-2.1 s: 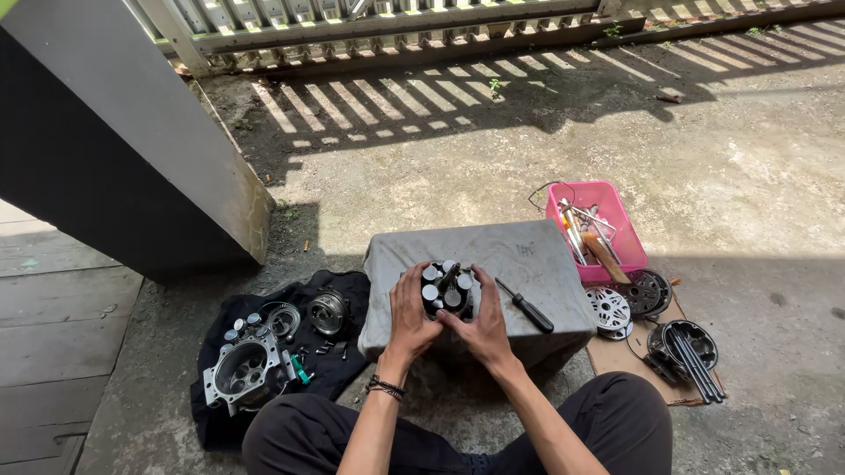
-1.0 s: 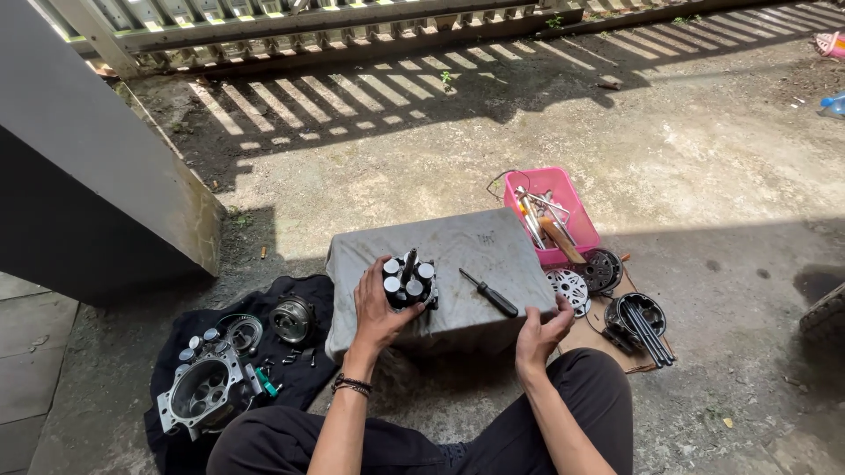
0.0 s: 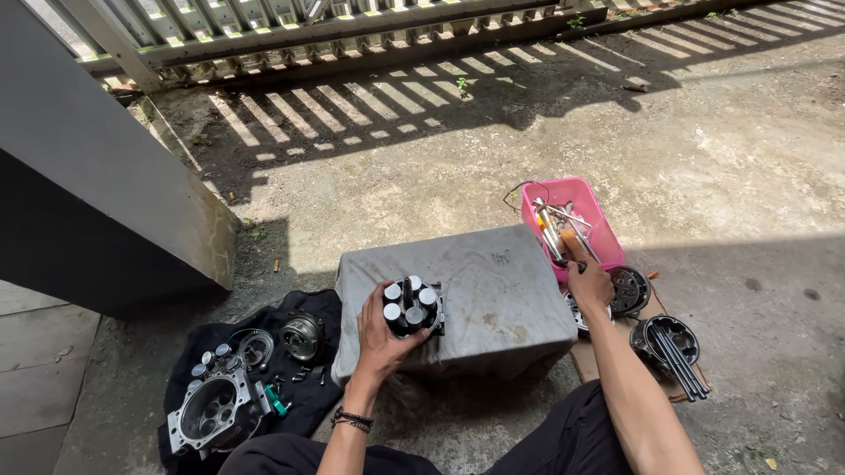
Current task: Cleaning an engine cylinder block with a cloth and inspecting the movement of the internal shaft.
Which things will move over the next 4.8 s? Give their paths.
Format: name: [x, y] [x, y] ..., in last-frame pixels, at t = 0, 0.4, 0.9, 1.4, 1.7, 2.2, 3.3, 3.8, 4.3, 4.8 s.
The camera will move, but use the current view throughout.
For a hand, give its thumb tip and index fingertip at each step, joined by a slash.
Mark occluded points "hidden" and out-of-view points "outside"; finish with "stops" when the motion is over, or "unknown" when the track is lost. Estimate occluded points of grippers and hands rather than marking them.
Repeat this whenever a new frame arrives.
cylinder block with pistons and shaft: [412, 307] [406, 308] [402, 309] [397, 316] [391, 310] [395, 308] [429, 318] [425, 317] stops
stained grey cloth: [453, 298] [453, 298] [453, 298] [453, 298] [453, 298] [457, 300] [441, 292] [435, 288] [433, 288] [424, 284]
left hand: [433, 335]/[394, 280] [428, 334]/[390, 283] [416, 331]/[388, 285] [407, 339]/[383, 290] [379, 330]/[370, 281] [374, 328]/[374, 277] [440, 340]/[424, 296] [441, 340]/[416, 288] stops
right hand: [573, 264]/[579, 264] [569, 271]/[575, 271] [573, 264]/[581, 260] [582, 264]/[587, 256] [572, 328]/[587, 318] [537, 357]/[531, 362] [480, 335]/[482, 329] [457, 311]/[464, 309] [467, 310]/[473, 318] [449, 306]/[457, 315]

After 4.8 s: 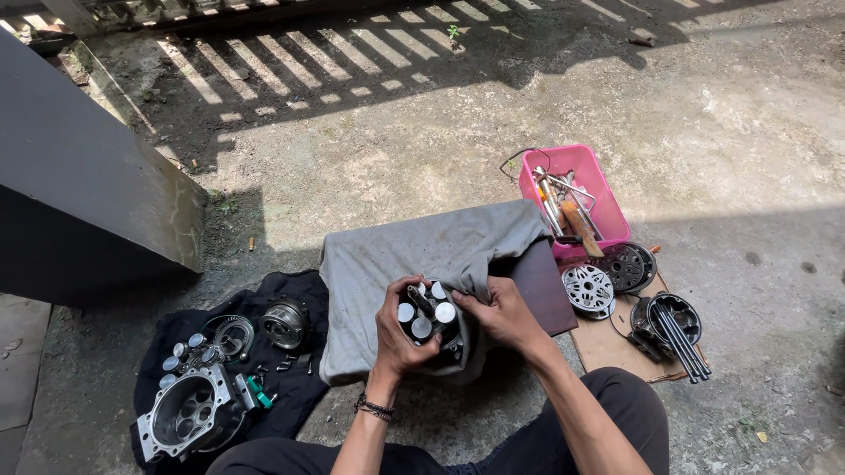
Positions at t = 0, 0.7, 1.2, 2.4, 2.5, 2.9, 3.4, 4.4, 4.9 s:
cylinder block with pistons and shaft: [428, 314] [430, 316] [431, 319] [453, 324] stops
stained grey cloth: [425, 270] [422, 278] [420, 279] [435, 283] [437, 282] [437, 278] [439, 279] [442, 279] [445, 287]
left hand: [445, 338]/[420, 284] [445, 338]/[423, 282] [445, 339]/[426, 283] [462, 342]/[452, 290] [469, 347]/[451, 288] [462, 344]/[451, 289] [467, 343]/[454, 288] [470, 342]/[453, 290] [466, 345]/[455, 295]
right hand: [457, 299]/[466, 309] [458, 292]/[496, 302] [461, 307]/[498, 306] [532, 323]/[529, 327] [535, 330]/[530, 315] [483, 354]/[484, 337] [475, 343]/[474, 340] [479, 345]/[479, 343] [483, 342]/[495, 359]

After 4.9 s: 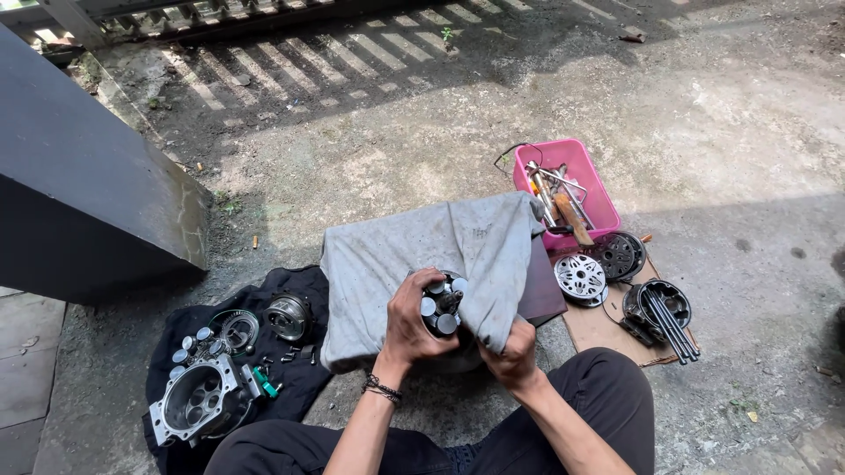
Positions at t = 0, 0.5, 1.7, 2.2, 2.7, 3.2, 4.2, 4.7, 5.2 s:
left hand: [456, 328]/[444, 279] [457, 324]/[444, 279] [460, 328]/[432, 256] [457, 332]/[450, 272] [460, 329]/[449, 274] [465, 324]/[446, 275] [466, 331]/[442, 270] [460, 345]/[441, 271] [461, 342]/[441, 270]
right hand: [471, 322]/[483, 338] [472, 319]/[481, 338] [509, 337]/[497, 324] [452, 351]/[470, 367] [467, 339]/[476, 351] [457, 336]/[468, 344] [491, 341]/[494, 354] [463, 339]/[473, 352] [469, 346]/[484, 359]

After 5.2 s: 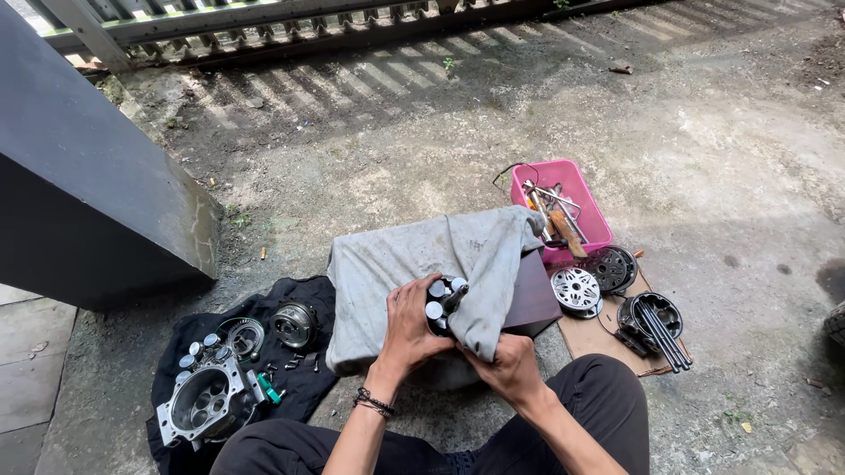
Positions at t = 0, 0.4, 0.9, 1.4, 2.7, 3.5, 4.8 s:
left hand: [459, 345]/[440, 275] [465, 348]/[439, 278] [467, 346]/[442, 280] [467, 348]/[435, 289] [468, 336]/[436, 290] [461, 335]/[423, 292] [459, 335]/[420, 281]
right hand: [466, 346]/[480, 358] [497, 342]/[505, 355] [511, 333]/[519, 311] [508, 331]/[513, 324] [506, 362]/[508, 345] [473, 332]/[472, 332] [479, 336]/[480, 339]

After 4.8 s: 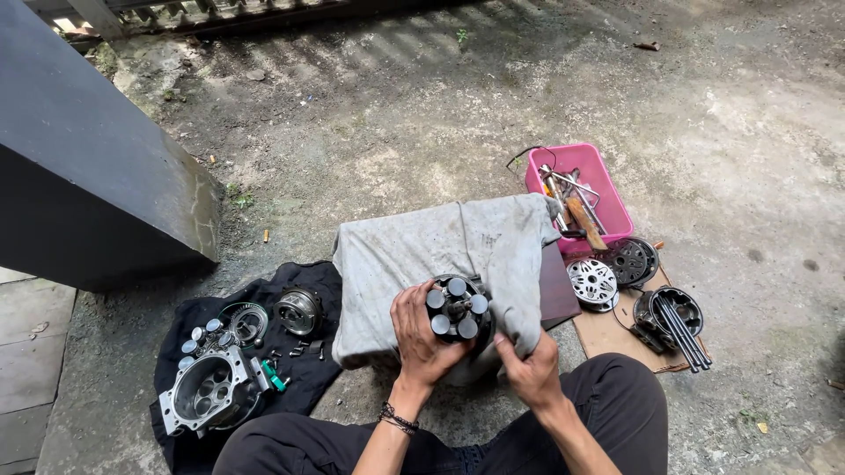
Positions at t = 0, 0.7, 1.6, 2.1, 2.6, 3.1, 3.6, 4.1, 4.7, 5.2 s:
stained grey cloth: [442, 270] [428, 262] [424, 265] [424, 262] [424, 262] stops
right hand: [495, 337]/[495, 339] [449, 298]/[458, 296] [442, 302]/[444, 290] [426, 288]/[442, 284] [432, 292]/[440, 284] [437, 288]/[450, 288] [436, 278]/[454, 283] [439, 304]/[439, 287] [434, 306]/[439, 293] [465, 253]/[468, 260]

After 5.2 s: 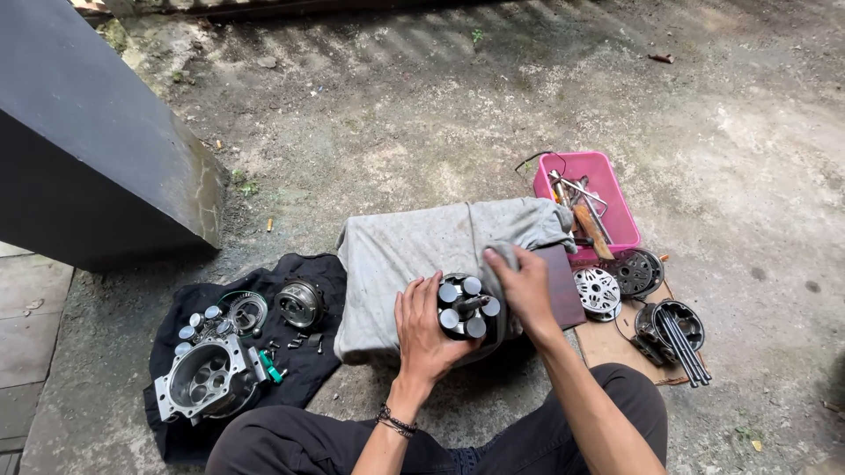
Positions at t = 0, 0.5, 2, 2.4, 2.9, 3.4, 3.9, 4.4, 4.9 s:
cylinder block with pistons and shaft: [467, 307] [466, 304] [468, 303] [465, 299] [468, 298] [449, 295] [430, 293] [422, 287] [418, 290]
stained grey cloth: [440, 265] [448, 275] [469, 287] [461, 277] [461, 275] [467, 272] [467, 273] [465, 274] [459, 279]
left hand: [482, 342]/[440, 274] [487, 336]/[437, 273] [489, 326]/[436, 273] [490, 324]/[432, 270] [487, 326]/[438, 270] [466, 313]/[422, 261] [450, 308]/[410, 267] [446, 293]/[404, 262] [440, 293]/[407, 268]
right hand: [477, 254]/[480, 260] [523, 338]/[523, 323] [596, 316]/[585, 304] [559, 327]/[611, 301] [538, 330]/[566, 302] [549, 323]/[589, 306] [554, 322]/[585, 315] [526, 264]/[538, 246] [544, 254]/[556, 234]

